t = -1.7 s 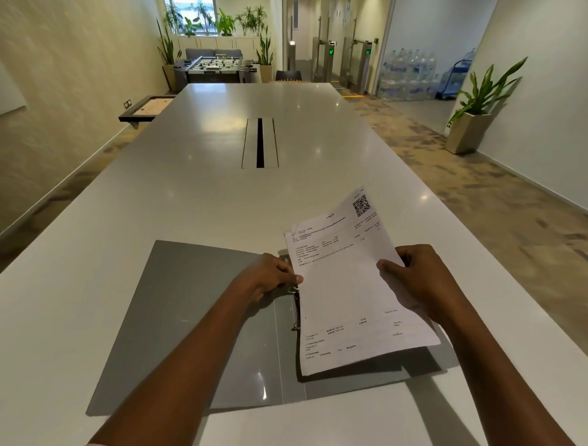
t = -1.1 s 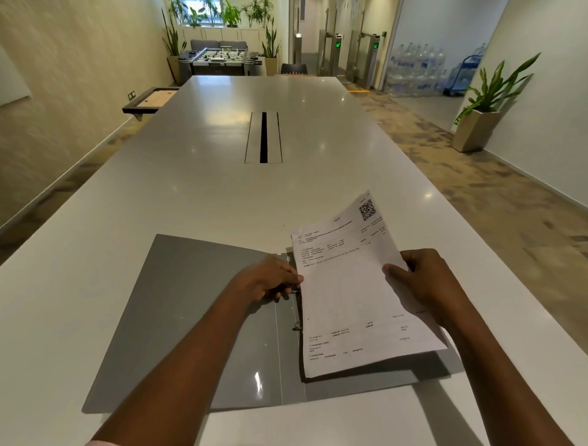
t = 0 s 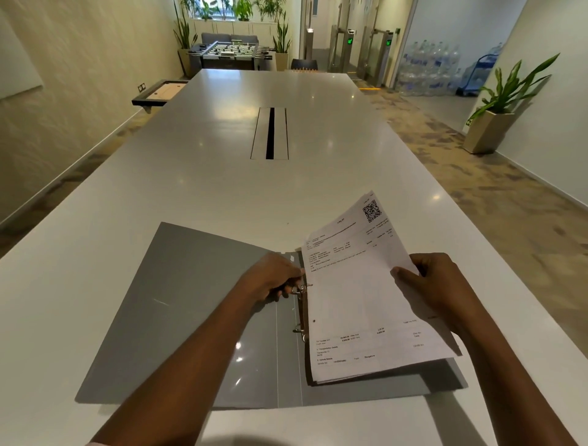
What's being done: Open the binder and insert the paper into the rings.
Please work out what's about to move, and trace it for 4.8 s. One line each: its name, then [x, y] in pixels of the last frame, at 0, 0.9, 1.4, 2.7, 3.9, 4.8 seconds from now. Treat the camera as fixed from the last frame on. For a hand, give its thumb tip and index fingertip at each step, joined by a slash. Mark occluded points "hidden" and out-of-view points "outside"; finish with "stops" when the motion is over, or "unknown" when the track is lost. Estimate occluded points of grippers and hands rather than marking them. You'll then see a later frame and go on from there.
stack of printed papers: [367, 296] [369, 301] [364, 303] [368, 311] [360, 319] [360, 320]
left hand: [298, 274]/[299, 282] [307, 321]/[307, 328] [300, 319]/[305, 328] [310, 326]/[310, 333] [288, 284]/[290, 287] [296, 290]/[300, 292]
right hand: [397, 270]/[395, 274] [400, 276]/[398, 280] [400, 281]/[392, 281] [403, 288]/[401, 290] [391, 301]/[393, 306] [329, 285]/[325, 275]

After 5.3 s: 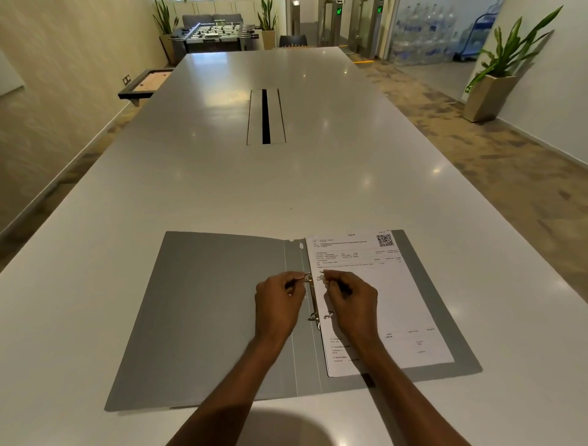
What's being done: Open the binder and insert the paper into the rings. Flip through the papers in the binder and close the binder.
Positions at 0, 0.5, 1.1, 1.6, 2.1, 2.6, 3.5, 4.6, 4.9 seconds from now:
grey ring binder: [294, 315] [295, 315] [295, 316] [290, 315] [282, 318] stops
stack of printed papers: [373, 302] [373, 302] [373, 302] [373, 302] [368, 302] [371, 305] [325, 302] stops
left hand: [302, 279]/[305, 272] [303, 279]/[307, 276] [303, 279]/[310, 274] [323, 269]/[321, 256] [324, 274]/[319, 256] [325, 251]/[315, 237] [249, 270]/[250, 281] [244, 254]/[256, 262] [260, 274]/[260, 264]
right hand: [332, 281]/[327, 273] [333, 286]/[322, 276] [327, 281]/[321, 274] [370, 318]/[383, 294] [383, 359]/[433, 350] [363, 349]/[393, 312] [380, 353]/[431, 339] [309, 368]/[300, 325] [274, 389]/[275, 337]

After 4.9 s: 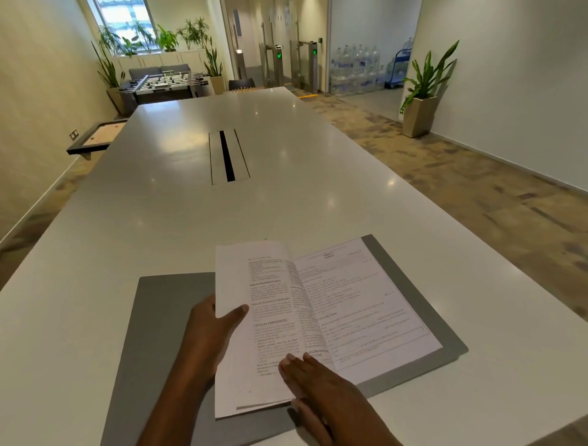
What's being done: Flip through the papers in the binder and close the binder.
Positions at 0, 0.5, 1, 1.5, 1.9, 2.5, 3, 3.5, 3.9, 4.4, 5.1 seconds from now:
stack of printed papers: [312, 320] [314, 325] [314, 325] [313, 323] [312, 322] [313, 324] [313, 323] [314, 320] [314, 323] [314, 324] [293, 325]
right hand: [278, 419]/[271, 365] [368, 357]/[407, 335] [367, 358]/[412, 331] [357, 352]/[389, 317] [397, 304]/[406, 290] [419, 307]/[418, 316] [302, 340]/[311, 329] [220, 382]/[233, 382] [387, 350]/[431, 323] [395, 359]/[428, 340] [344, 326]/[353, 321]

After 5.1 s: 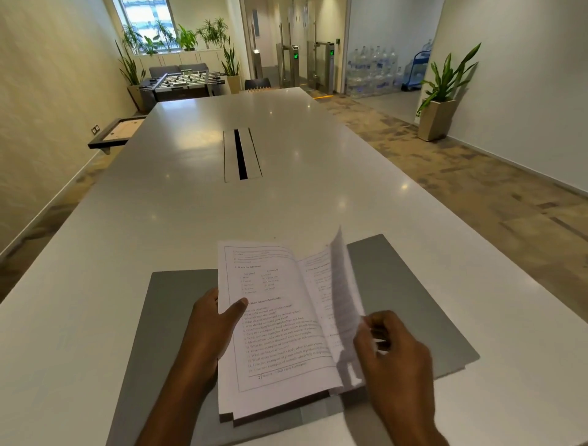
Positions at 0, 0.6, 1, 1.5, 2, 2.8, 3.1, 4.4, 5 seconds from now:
grey ring binder: [287, 342] [287, 342] [287, 342] [287, 342] [287, 342] [287, 336] [288, 338] [280, 332] [330, 313]
stack of printed papers: [299, 324] [272, 320] [270, 320] [331, 292] [409, 277] [378, 309] [365, 318] [365, 318] hidden
left hand: [246, 299]/[243, 288] [245, 294]/[245, 290] [241, 294]/[246, 288] [305, 258]/[300, 245] [368, 265]/[355, 261] [185, 291]/[167, 275] [151, 300]/[129, 294] [120, 251]/[168, 253] [307, 300]/[298, 274]
right hand: [350, 328]/[359, 323] [235, 375]/[244, 361] [298, 294]/[302, 276] [328, 284]/[320, 286] [388, 249]/[377, 260] [392, 288]/[393, 272] [415, 293]/[418, 279] [395, 304]/[386, 288] [412, 248]/[399, 231]

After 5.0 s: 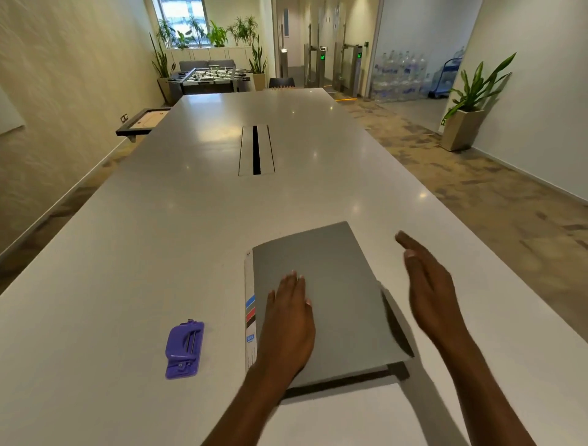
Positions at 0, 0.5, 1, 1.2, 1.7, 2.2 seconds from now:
grey ring binder: [322, 308] [320, 320] [294, 300] [284, 284] [273, 263] [272, 259]
left hand: [303, 295]/[296, 269] [325, 352]/[308, 301] [289, 305]/[278, 272] [278, 290]/[271, 259] [268, 268]/[264, 243] [268, 256]/[262, 233]
right hand: [411, 253]/[400, 235] [319, 325]/[320, 296] [290, 335]/[292, 298] [283, 319]/[285, 282] [273, 278]/[275, 249] [280, 258]/[284, 241]

